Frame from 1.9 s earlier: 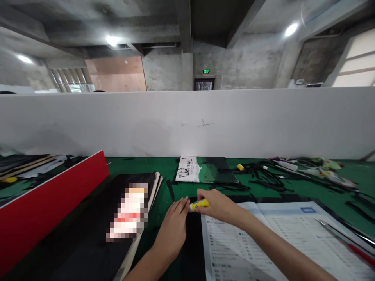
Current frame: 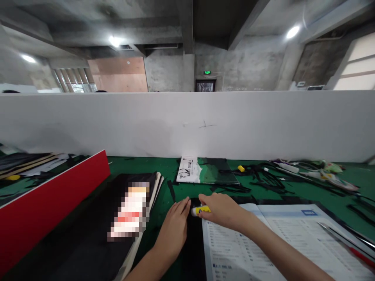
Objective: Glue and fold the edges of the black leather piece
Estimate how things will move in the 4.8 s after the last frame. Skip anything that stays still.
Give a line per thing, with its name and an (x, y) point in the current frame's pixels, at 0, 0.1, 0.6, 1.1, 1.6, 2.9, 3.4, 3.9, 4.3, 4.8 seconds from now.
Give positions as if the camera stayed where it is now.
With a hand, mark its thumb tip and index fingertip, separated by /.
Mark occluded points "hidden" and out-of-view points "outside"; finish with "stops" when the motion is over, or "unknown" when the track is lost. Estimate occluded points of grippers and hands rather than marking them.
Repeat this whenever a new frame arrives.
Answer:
uncapped yellow glue stick with white tip: (201, 211) (199, 208) (202, 211) (204, 206) (200, 208) (215, 187) stops
black leather piece: (195, 244) (195, 244) (195, 244) (195, 244) (195, 244) (195, 244) (185, 219) (186, 215) (190, 217) (193, 216)
left hand: (180, 218)/(193, 202) (180, 218)/(193, 202) (180, 218)/(193, 202) (180, 218)/(193, 202) (180, 217)/(193, 201) (180, 221)/(191, 210) (188, 220)/(192, 214) (191, 217)/(191, 210) (196, 222)/(197, 213) (197, 225)/(200, 214)
right hand: (201, 212)/(203, 206) (201, 211)/(204, 205) (202, 212)/(204, 207) (204, 210)/(205, 205) (203, 210)/(205, 205) (226, 206)/(216, 201) (220, 216)/(210, 208) (217, 212)/(208, 208) (219, 215)/(205, 208) (217, 216)/(205, 209)

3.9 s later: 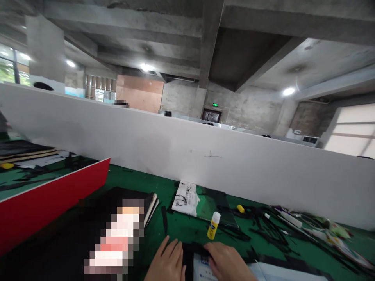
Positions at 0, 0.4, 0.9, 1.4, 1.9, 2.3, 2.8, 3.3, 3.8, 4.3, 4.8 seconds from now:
black leather piece: (189, 258) (195, 262) (199, 262) (201, 268) stops
left hand: (186, 262)/(186, 251) (192, 271)/(194, 257) (193, 275)/(197, 260) (191, 274)/(198, 256) (193, 273)/(198, 252) (191, 276)/(199, 252) (187, 276)/(198, 253) (187, 275)/(198, 251) (190, 276)/(198, 253) (190, 277)/(194, 255) (189, 275)/(198, 250)
right hand: (215, 261)/(205, 253) (217, 267)/(201, 252) (214, 268)/(202, 254) (209, 270)/(199, 258) (207, 271)/(199, 262) (206, 271)/(199, 259) (208, 268)/(200, 254) (231, 261)/(225, 264) (232, 271)/(212, 251) (233, 269)/(212, 253) (222, 270)/(211, 257)

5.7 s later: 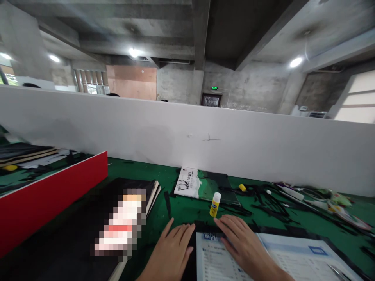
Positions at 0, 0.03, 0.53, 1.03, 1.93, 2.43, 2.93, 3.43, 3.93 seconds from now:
capped yellow glue stick: hidden hidden hidden (186, 229) (192, 213) (194, 217) (194, 209) (187, 210) (187, 203)
left hand: (188, 248)/(198, 228) (188, 247)/(197, 228) (187, 246)/(196, 228) (178, 246)/(191, 227) (176, 246)/(189, 239) (174, 248)/(188, 241) (174, 247)/(188, 235) (171, 248)/(187, 232) (175, 245)/(189, 234)
right hand: (223, 238)/(214, 222) (223, 237)/(214, 222) outside/(180, 257) (185, 239)/(176, 226) (189, 208)/(193, 211) (192, 211)/(196, 215) (193, 203)/(195, 208) (185, 204)/(188, 206) (185, 197)/(189, 191)

